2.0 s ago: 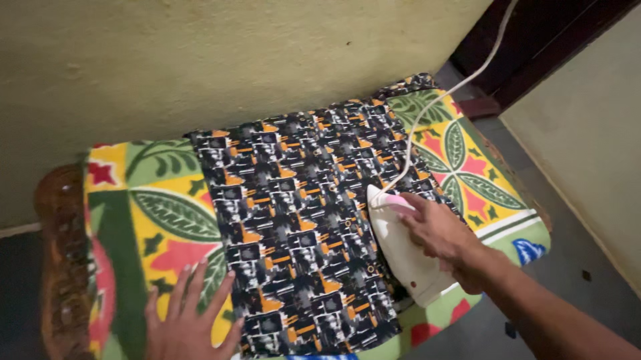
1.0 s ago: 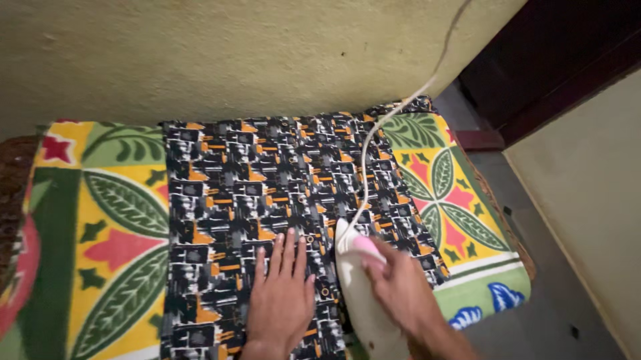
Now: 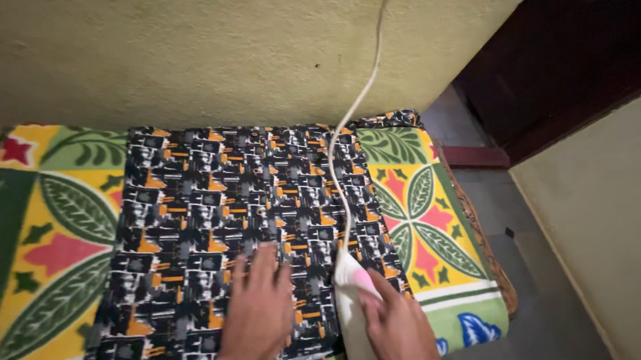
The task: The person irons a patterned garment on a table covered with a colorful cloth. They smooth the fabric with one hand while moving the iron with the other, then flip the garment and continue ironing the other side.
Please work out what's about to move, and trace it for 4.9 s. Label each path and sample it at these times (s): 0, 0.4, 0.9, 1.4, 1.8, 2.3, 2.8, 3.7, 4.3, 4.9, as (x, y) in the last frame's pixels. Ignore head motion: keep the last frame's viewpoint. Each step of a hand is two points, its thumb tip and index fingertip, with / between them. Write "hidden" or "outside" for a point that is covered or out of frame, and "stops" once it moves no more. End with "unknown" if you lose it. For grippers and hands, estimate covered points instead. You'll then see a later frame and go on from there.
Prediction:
white and pink electric iron: (366, 315) (391, 297) (418, 287) (387, 271) (358, 222) (330, 217) (310, 153) (314, 156) (360, 163) (383, 200)
left hand: (289, 290)/(282, 260) (343, 272)/(334, 234) (344, 268)/(337, 230) (304, 236)/(297, 191) (287, 218)/(281, 180) (279, 181)/(270, 144) (263, 176)/(252, 144) (264, 176)/(255, 144) (295, 153)/(291, 125) (294, 156)/(291, 128)
right hand: (367, 301)/(370, 267) (386, 262)/(391, 238) (412, 263)/(417, 243) (395, 271)/(401, 242) (360, 212)/(361, 186) (333, 217)/(337, 189) (306, 133)/(307, 125) (314, 139)/(318, 122) (361, 142)/(371, 128) (392, 197)/(396, 178)

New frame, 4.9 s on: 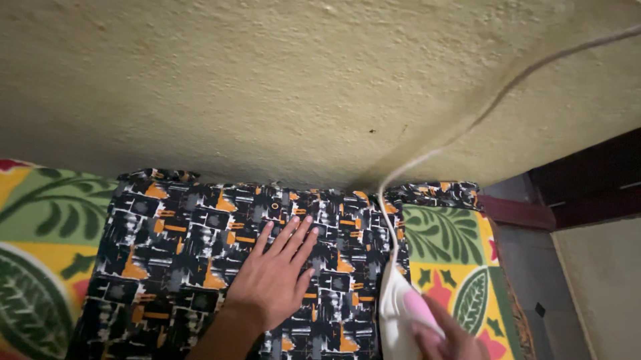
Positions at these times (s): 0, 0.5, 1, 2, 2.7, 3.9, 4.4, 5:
white and pink electric iron: (409, 325) (396, 286) (377, 321) (316, 357) (316, 298) (341, 326) outside outside
left hand: (311, 271)/(314, 228) (307, 272)/(310, 231) (295, 278)/(290, 232) (231, 333)/(219, 282) (229, 335)/(221, 282) outside/(244, 299) outside/(242, 306) outside/(239, 313)
right hand: (420, 327)/(430, 298) (399, 254)/(409, 231) (377, 284)/(391, 262) (321, 320)/(325, 295) (320, 260)/(334, 240) (343, 289)/(360, 262) (399, 348)/(413, 321) outside/(368, 327)

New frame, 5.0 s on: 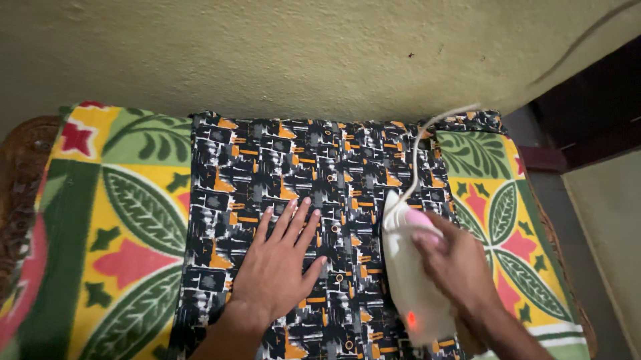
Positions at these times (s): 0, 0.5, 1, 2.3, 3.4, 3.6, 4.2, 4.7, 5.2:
white and pink electric iron: (417, 268) (408, 263) (399, 327) (452, 315) outside outside (564, 293) (551, 274) (572, 271)
left hand: (324, 257)/(317, 207) (321, 261)/(315, 212) (306, 310)/(297, 256) (299, 320)/(293, 265) outside/(253, 313) outside/(253, 311) outside/(253, 315) stops
right hand: (415, 235)/(426, 214) (406, 227)/(410, 208) (393, 272)/(402, 244) (442, 268)/(451, 238) (495, 328)/(501, 298) (514, 319)/(521, 290) (489, 269)/(504, 230) (477, 260)/(504, 225) (497, 254)/(519, 225)

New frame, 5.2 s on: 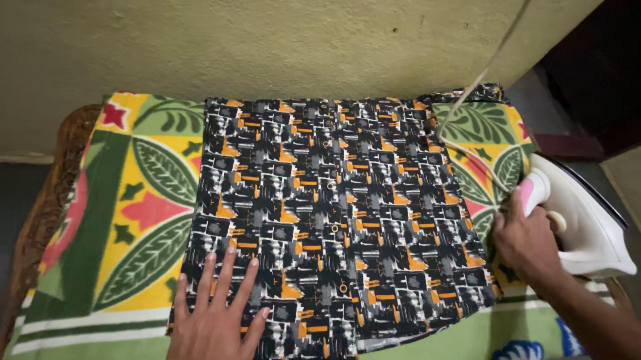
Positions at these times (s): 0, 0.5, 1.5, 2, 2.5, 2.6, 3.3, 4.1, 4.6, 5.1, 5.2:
white and pink electric iron: (573, 222) (570, 225) (577, 236) (577, 236) (577, 236) (577, 236) (577, 236) (574, 224) (584, 217) (564, 240) (505, 265)
left hand: (264, 310)/(254, 258) (261, 312)/(251, 266) (342, 322)/(331, 303) (199, 261)/(197, 257) unknown
right hand: (500, 217)/(521, 188) (493, 244)/(517, 210) (355, 308)/(359, 298) (477, 257)/(478, 252) (502, 250)/(508, 217) (484, 253)/(490, 222) (404, 296)/(415, 260) (508, 254)/(523, 217) (515, 230)/(536, 191) (595, 212)/(580, 191) (533, 230)/(523, 203)

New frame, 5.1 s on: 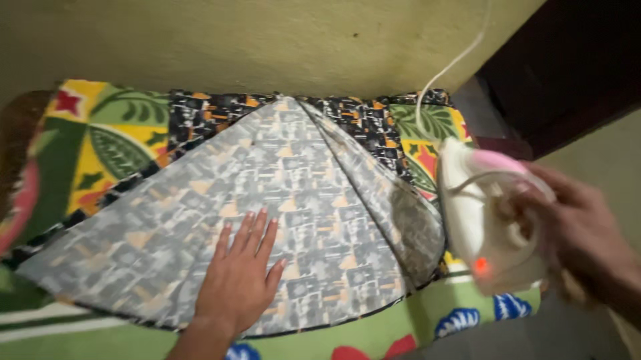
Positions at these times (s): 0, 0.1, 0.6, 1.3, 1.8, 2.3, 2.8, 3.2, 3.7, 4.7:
white and pink electric iron: (493, 215) (445, 236) (327, 208) (323, 265) (322, 254) (325, 216) (324, 191) (327, 225) (340, 233) (340, 233)
left hand: (281, 262)/(274, 217) (273, 265)/(267, 221) (265, 271)/(260, 235) (267, 266)/(269, 223) (268, 257)/(269, 220) (274, 247)/(273, 211) (273, 248)/(273, 209) (273, 248)/(273, 207) (280, 250)/(278, 206) (189, 163)/(156, 154)
right hand: (517, 191)/(507, 174) (467, 206)/(462, 185) (335, 180)/(339, 160) (324, 228)/(337, 204) (324, 217)/(335, 198) (328, 183)/(339, 166) (323, 159)/(334, 143) (328, 191)/(338, 174) (345, 198)/(364, 182) (409, 178)/(414, 173)

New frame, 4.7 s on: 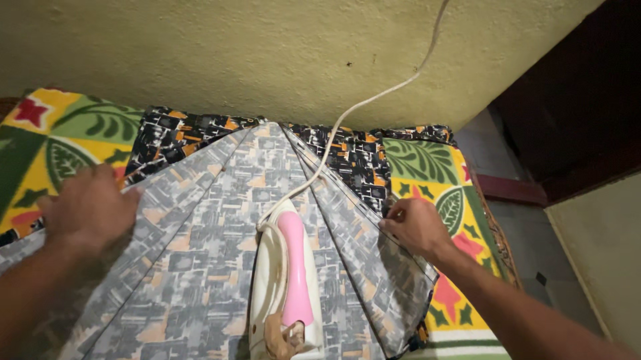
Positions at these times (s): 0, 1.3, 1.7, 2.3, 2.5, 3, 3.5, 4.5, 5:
white and pink electric iron: (285, 285) (285, 285) (285, 285) (285, 285) (285, 285) (285, 285) (285, 285) (267, 334) (273, 290)
black, white and orange patterned shirt: (250, 250) (252, 249) (253, 251) (242, 256) (239, 260) (240, 253) stops
right hand: (384, 225)/(391, 219) (490, 266)/(496, 265) (507, 284)/(522, 282) outside outside outside (311, 275)/(337, 230) (257, 320)/(279, 282) (263, 267)/(281, 237)

